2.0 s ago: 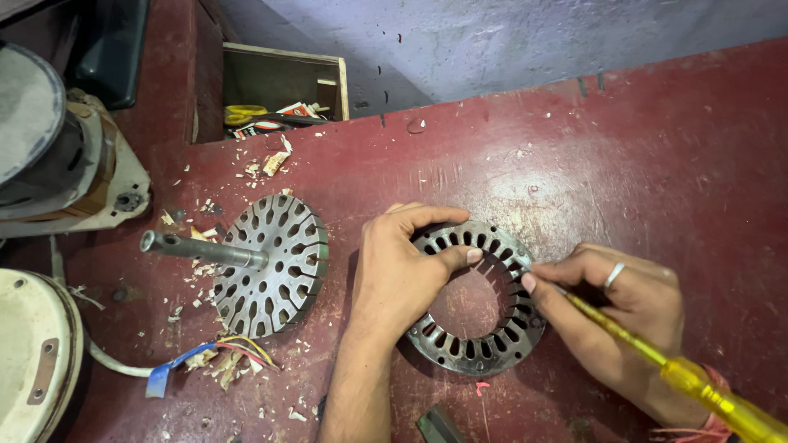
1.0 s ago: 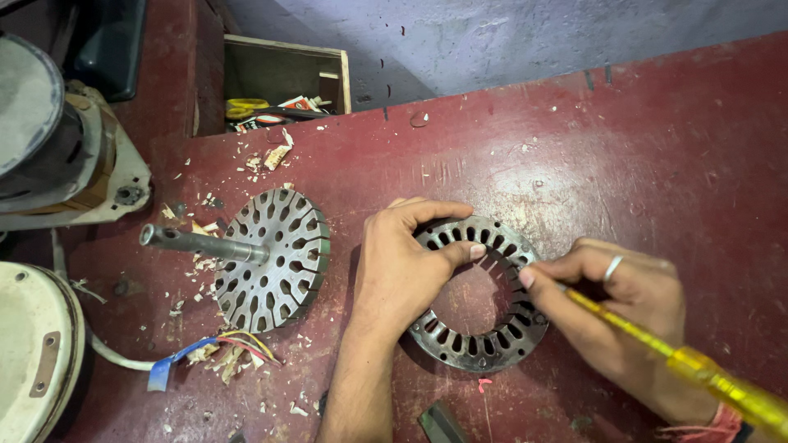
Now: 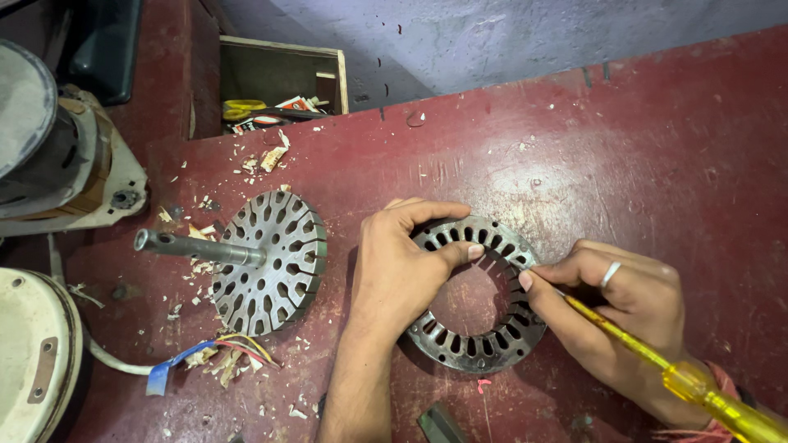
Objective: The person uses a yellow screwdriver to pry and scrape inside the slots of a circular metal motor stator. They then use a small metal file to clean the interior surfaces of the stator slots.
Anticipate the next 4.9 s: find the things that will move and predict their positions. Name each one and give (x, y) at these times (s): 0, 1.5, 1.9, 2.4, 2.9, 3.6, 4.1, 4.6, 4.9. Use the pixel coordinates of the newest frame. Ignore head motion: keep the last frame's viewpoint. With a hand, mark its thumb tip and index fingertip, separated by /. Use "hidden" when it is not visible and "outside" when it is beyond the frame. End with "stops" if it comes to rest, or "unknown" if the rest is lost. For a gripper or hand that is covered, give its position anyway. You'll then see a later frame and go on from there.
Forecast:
yellow screwdriver: (665, 367) (715, 316) (709, 305) (717, 316) (707, 301) (704, 307) (721, 314) (707, 318) (702, 314)
right hand: (532, 279)/(541, 283) (549, 269)/(551, 266) (548, 271)/(554, 275) (552, 267)/(560, 271) (547, 269)/(552, 273) (549, 268)/(554, 273) (546, 263)/(558, 274) (539, 263)/(556, 277) (547, 267)/(558, 275)

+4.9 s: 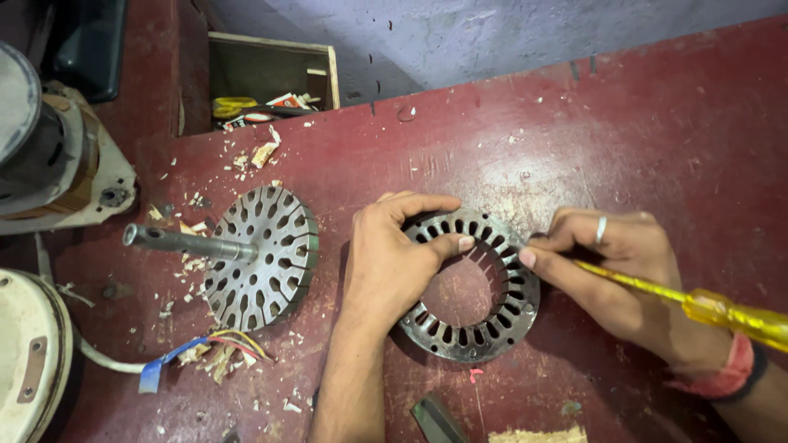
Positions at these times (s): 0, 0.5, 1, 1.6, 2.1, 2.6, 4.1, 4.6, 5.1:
yellow screwdriver: (683, 300) (701, 305) (686, 333) (689, 344) (683, 309) (704, 336) (569, 62) (487, 65) (486, 70)
slotted metal stator ring: (467, 285) (467, 285) (463, 288) (464, 288) (465, 287) (468, 287) (476, 252) (484, 262) (480, 264)
left hand: (465, 245)/(454, 205) (463, 245)/(452, 205) (462, 246)/(451, 205) (464, 247)/(452, 203) (464, 245)/(452, 206) (465, 246)/(454, 205) (433, 238)/(425, 159) (444, 234)/(426, 179) (439, 233)/(428, 187)
right hand: (534, 258)/(545, 265) (535, 259)/(546, 266) (532, 263)/(543, 268) (532, 256)/(547, 270) (533, 252)/(546, 265) (539, 264)/(551, 272) (515, 131)/(508, 134) (463, 156)/(461, 158) (461, 154)/(457, 155)

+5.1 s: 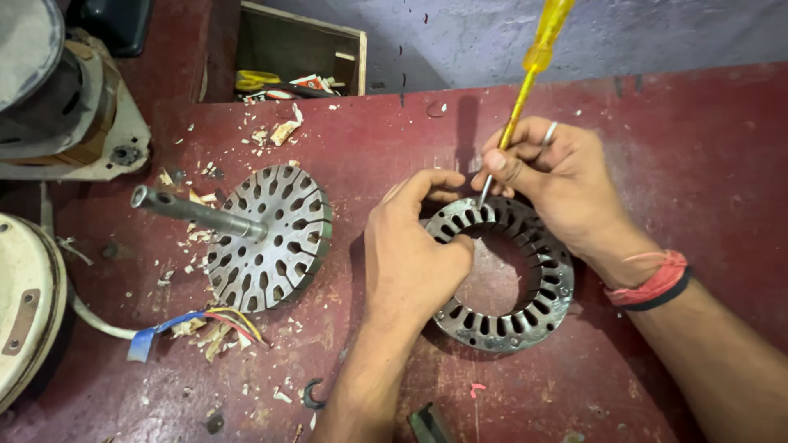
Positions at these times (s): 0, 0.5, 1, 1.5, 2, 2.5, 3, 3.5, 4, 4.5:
yellow screwdriver: (532, 71) (524, 79) (521, 79) (518, 81) (519, 81) (517, 82) (518, 82) (522, 83) (531, 80) (524, 89)
right hand: (491, 156)/(486, 157) (485, 165)/(478, 161) (488, 163)/(484, 165) (480, 168)/(479, 169) (479, 171)/(477, 172) (479, 172)/(475, 173) (478, 171)/(474, 171) (480, 172)/(478, 172) (485, 166)/(483, 167) (483, 173)/(480, 173)

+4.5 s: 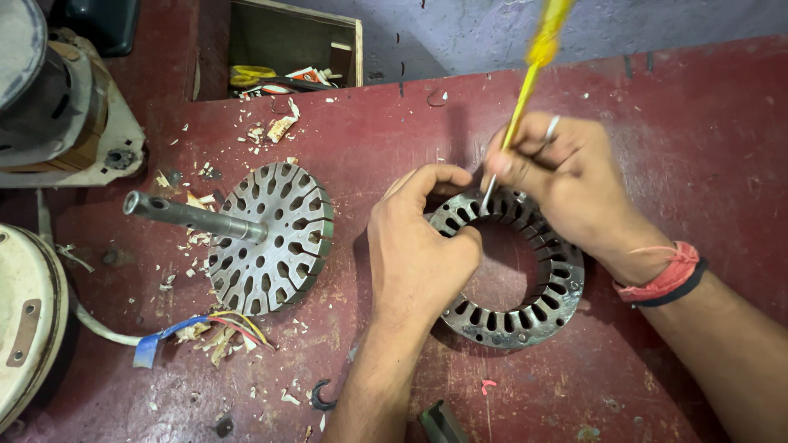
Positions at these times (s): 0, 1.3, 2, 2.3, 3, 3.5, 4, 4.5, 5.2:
yellow screwdriver: (537, 66) (563, 55) (556, 63) (565, 60) (535, 61) (521, 66) (527, 68) (527, 62) (528, 68)
slotted metal stator ring: (505, 267) (505, 269) (506, 269) (507, 269) (511, 271) (512, 270) (512, 270) (516, 272) (535, 277)
left hand: (463, 226)/(460, 183) (464, 228)/(462, 185) (466, 228)/(463, 185) (467, 228)/(464, 185) (468, 227)/(465, 183) (469, 228)/(467, 184) (470, 227)/(467, 183) (470, 230)/(468, 187) (461, 174)/(462, 146)

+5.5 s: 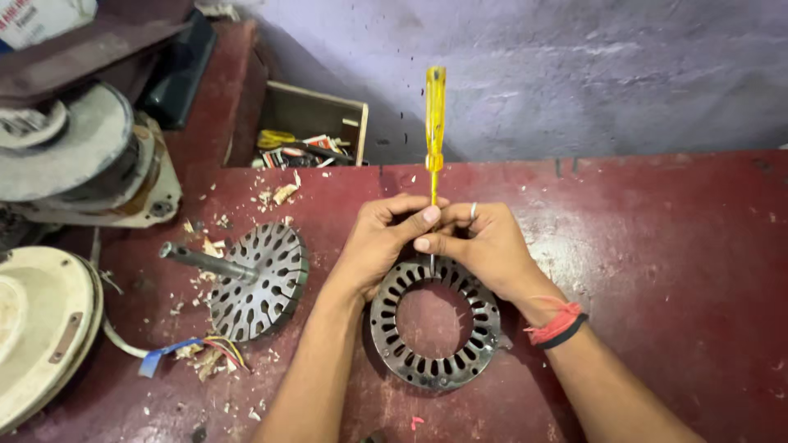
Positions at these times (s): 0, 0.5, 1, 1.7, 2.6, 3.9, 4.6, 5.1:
yellow screwdriver: (435, 169) (397, 160) (393, 159) (412, 164) (407, 160) (420, 159) stops
left hand: (436, 213)/(447, 205) (421, 197)/(428, 197) (425, 203)/(426, 189) (436, 215)/(438, 200) (435, 211)/(436, 197) (442, 214)/(444, 199) stops
right hand: (426, 240)/(425, 232) (518, 170)/(496, 187) (508, 168)/(486, 187) (509, 171)/(490, 188) stops

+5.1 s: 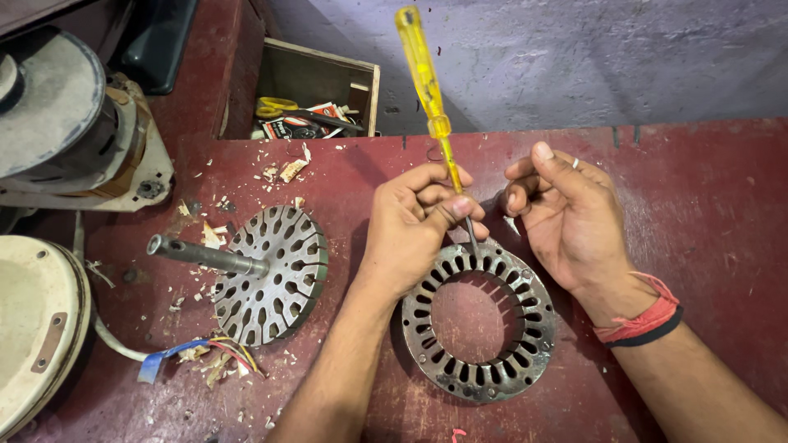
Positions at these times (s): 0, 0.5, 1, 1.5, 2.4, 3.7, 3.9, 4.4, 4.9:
yellow screwdriver: (441, 133) (445, 134) (458, 136) (458, 136) (441, 134) stops
left hand: (467, 197)/(470, 181) (469, 199)/(475, 182) (477, 207)/(485, 189) (477, 206)/(482, 189) (468, 198)/(471, 181) stops

